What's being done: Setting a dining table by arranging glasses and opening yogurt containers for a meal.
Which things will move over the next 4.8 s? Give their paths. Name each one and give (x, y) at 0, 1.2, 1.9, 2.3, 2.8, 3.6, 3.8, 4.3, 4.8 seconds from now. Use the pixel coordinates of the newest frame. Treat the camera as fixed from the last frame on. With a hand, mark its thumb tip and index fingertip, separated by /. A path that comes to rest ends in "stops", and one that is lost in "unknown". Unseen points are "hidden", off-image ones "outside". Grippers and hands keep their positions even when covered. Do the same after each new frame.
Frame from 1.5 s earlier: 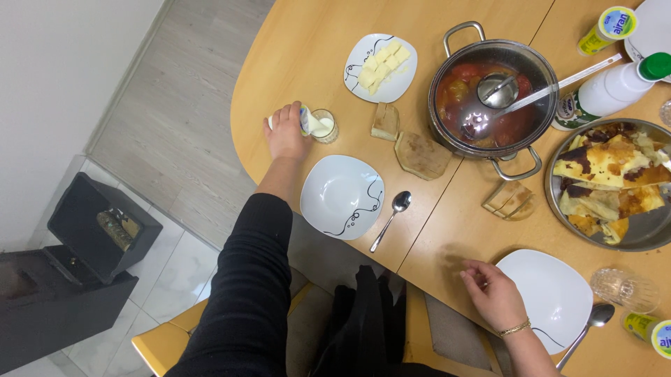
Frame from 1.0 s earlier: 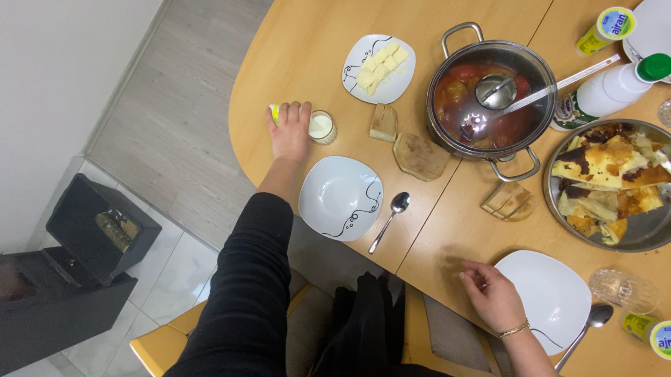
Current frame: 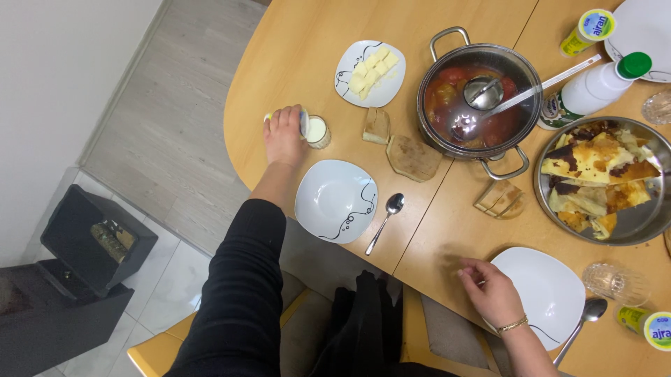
yellow ayran yogurt cup: (294, 123) (458, 249) (481, 265) stops
yellow ayran yogurt cup: (646, 326) outside outside outside outside outside outside outside outside
left hand: (301, 137)/(299, 108) (483, 288)/(470, 246) (539, 313)/(513, 265) (619, 346)/(604, 304) outside/(656, 333) outside/(670, 368) outside outside outside
right hand: (462, 274)/(461, 264) (658, 356)/outside outside outside outside outside outside outside outside

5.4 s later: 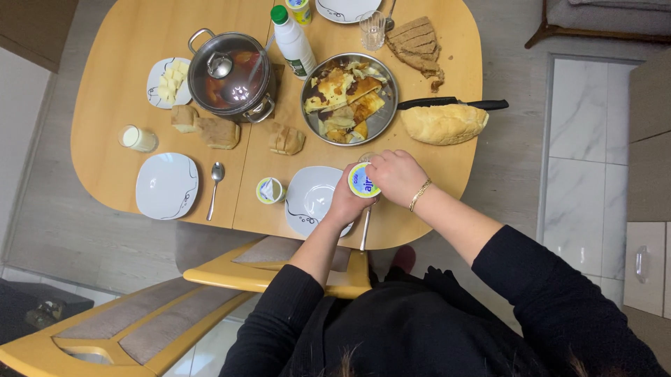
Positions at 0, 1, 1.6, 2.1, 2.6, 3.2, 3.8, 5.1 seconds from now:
yellow ayran yogurt cup: (270, 191) (270, 191) (270, 191) (270, 191) (270, 191) (270, 191) (270, 191) (307, 154)
yellow ayran yogurt cup: (364, 180) (351, 166) (357, 163) (357, 160) (365, 159) (366, 160) (383, 166) (401, 169)
left hand: (376, 197)/(365, 165) (360, 178)/(351, 152) (350, 176)/(355, 153) (347, 168)/(358, 148) (359, 159)/(371, 147) (360, 174)/(362, 145) (396, 183)/(384, 159) (320, 168)/(295, 134)
right hand: (374, 174)/(375, 172) (386, 190)/(390, 184) (423, 212)/(424, 206) (427, 212)/(426, 205) (429, 212)/(428, 206) (428, 213)/(427, 207) (386, 193)/(398, 159) (388, 186)/(411, 157)

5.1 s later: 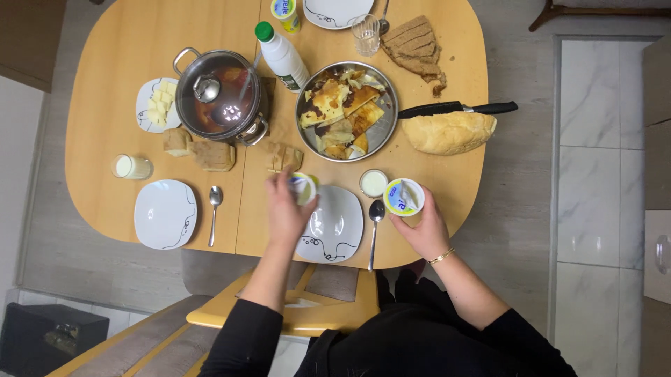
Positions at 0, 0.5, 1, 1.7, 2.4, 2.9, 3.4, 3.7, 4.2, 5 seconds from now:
yellow ayran yogurt cup: (302, 190) (362, 206) (402, 214) (515, 208) (505, 196) (480, 185) (469, 166) (487, 161) (542, 138) (456, 150)
yellow ayran yogurt cup: (404, 198) (410, 191) (457, 198) (600, 190) (598, 172) (537, 154) (504, 145) (510, 130) (575, 95) (461, 130)
left hand: (317, 201)/(287, 167) (374, 222)/(358, 200) (414, 231)/(402, 214) (542, 229)/(530, 214) (540, 210)/(523, 203) (512, 190)/(485, 188) (498, 174)/(470, 120) (517, 159)/(487, 103) (592, 124)/(528, 85) (484, 127)/(431, 125)
right hand: (391, 217)/(414, 184) (395, 211)/(427, 178) (437, 216)/(473, 185) (581, 214)/(625, 177) (579, 198)/(620, 156) (523, 179)/(559, 133) (491, 167)/(516, 127) (507, 151)/(527, 110) (607, 109)/(584, 54) (516, 122)/(497, 86)

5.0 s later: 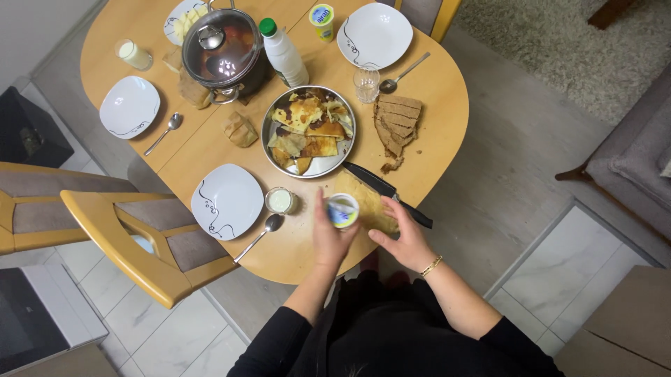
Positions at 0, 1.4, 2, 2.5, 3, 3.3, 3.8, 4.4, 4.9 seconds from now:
yellow ayran yogurt cup: (341, 222) (320, 225) stops
yellow ayran yogurt cup: (342, 210) (312, 225) stops
yellow ayran yogurt cup: (323, 21) (323, 21) (323, 21) (319, 21) outside outside (377, 19) (398, 100) (405, 82)
left hand: (358, 221)/(320, 190) (459, 167)/(448, 151) (420, 110)/(409, 104) (427, 81)/(416, 81) (421, 68)/(409, 68) (419, 64)/(407, 62) (409, 72)/(394, 71) (390, 90)/(375, 107) (401, 59)/(382, 92)
right hand: (369, 235)/(384, 198) (424, 109)/(414, 100) (363, 51)/(350, 39) (327, 37)/(304, 20) outside outside (379, 40)/(358, 20) (398, 53)/(372, 57) (397, 59)/(386, 71)

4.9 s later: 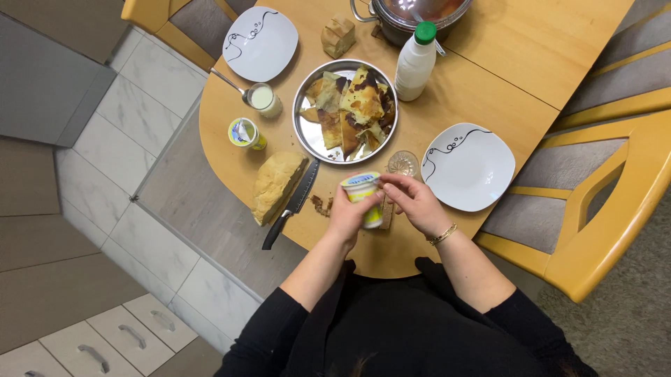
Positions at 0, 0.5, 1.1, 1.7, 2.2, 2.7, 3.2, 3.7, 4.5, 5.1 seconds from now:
yellow ayran yogurt cup: (364, 198) (361, 196) (333, 207) (325, 179) (326, 178) (325, 180) (323, 173) (327, 178) (386, 162) (378, 150)
left hand: (381, 189)/(358, 175) (379, 212)/(355, 182) (345, 219)/(323, 193) (340, 190)/(314, 165) (340, 188)/(319, 161) (338, 189)/(320, 162) (336, 193)/(320, 162) (340, 192)/(318, 160) (392, 179)/(377, 147) (387, 170)/(394, 141)
right hand: (386, 186)/(380, 176) (374, 205)/(379, 185) (338, 199)/(354, 210) (328, 172)/(342, 175) (330, 174)/(338, 174) (331, 174)/(333, 175) (322, 180)/(322, 180) (330, 193)/(331, 189) (425, 228)/(423, 219) (444, 227)/(439, 219)

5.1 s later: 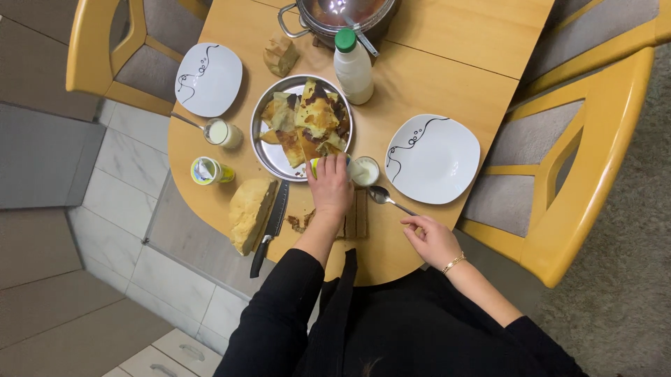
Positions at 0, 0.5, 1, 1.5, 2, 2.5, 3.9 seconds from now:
yellow ayran yogurt cup: (225, 174) (225, 174) (225, 174) (225, 174) (225, 174) (225, 174) (179, 179)
yellow ayran yogurt cup: (208, 171) (208, 171) (208, 171) (208, 171) (208, 171) (208, 171) (159, 175)
yellow ayran yogurt cup: (330, 167) (334, 165) (342, 162) (342, 172) (306, 206) (161, 274) (35, 308)
left hand: (344, 183)/(342, 155) (347, 173)/(356, 155) (362, 173)/(370, 162) (354, 188)/(340, 156) (324, 220)/(284, 193) (180, 282)/(154, 277) (57, 305)/(22, 315)
right hand: (407, 231)/(402, 223) (410, 230)/(405, 222) (409, 230)/(403, 222) (403, 225)/(399, 210) (364, 217)/(370, 191) (238, 232)/(234, 216) (135, 201)/(129, 166)

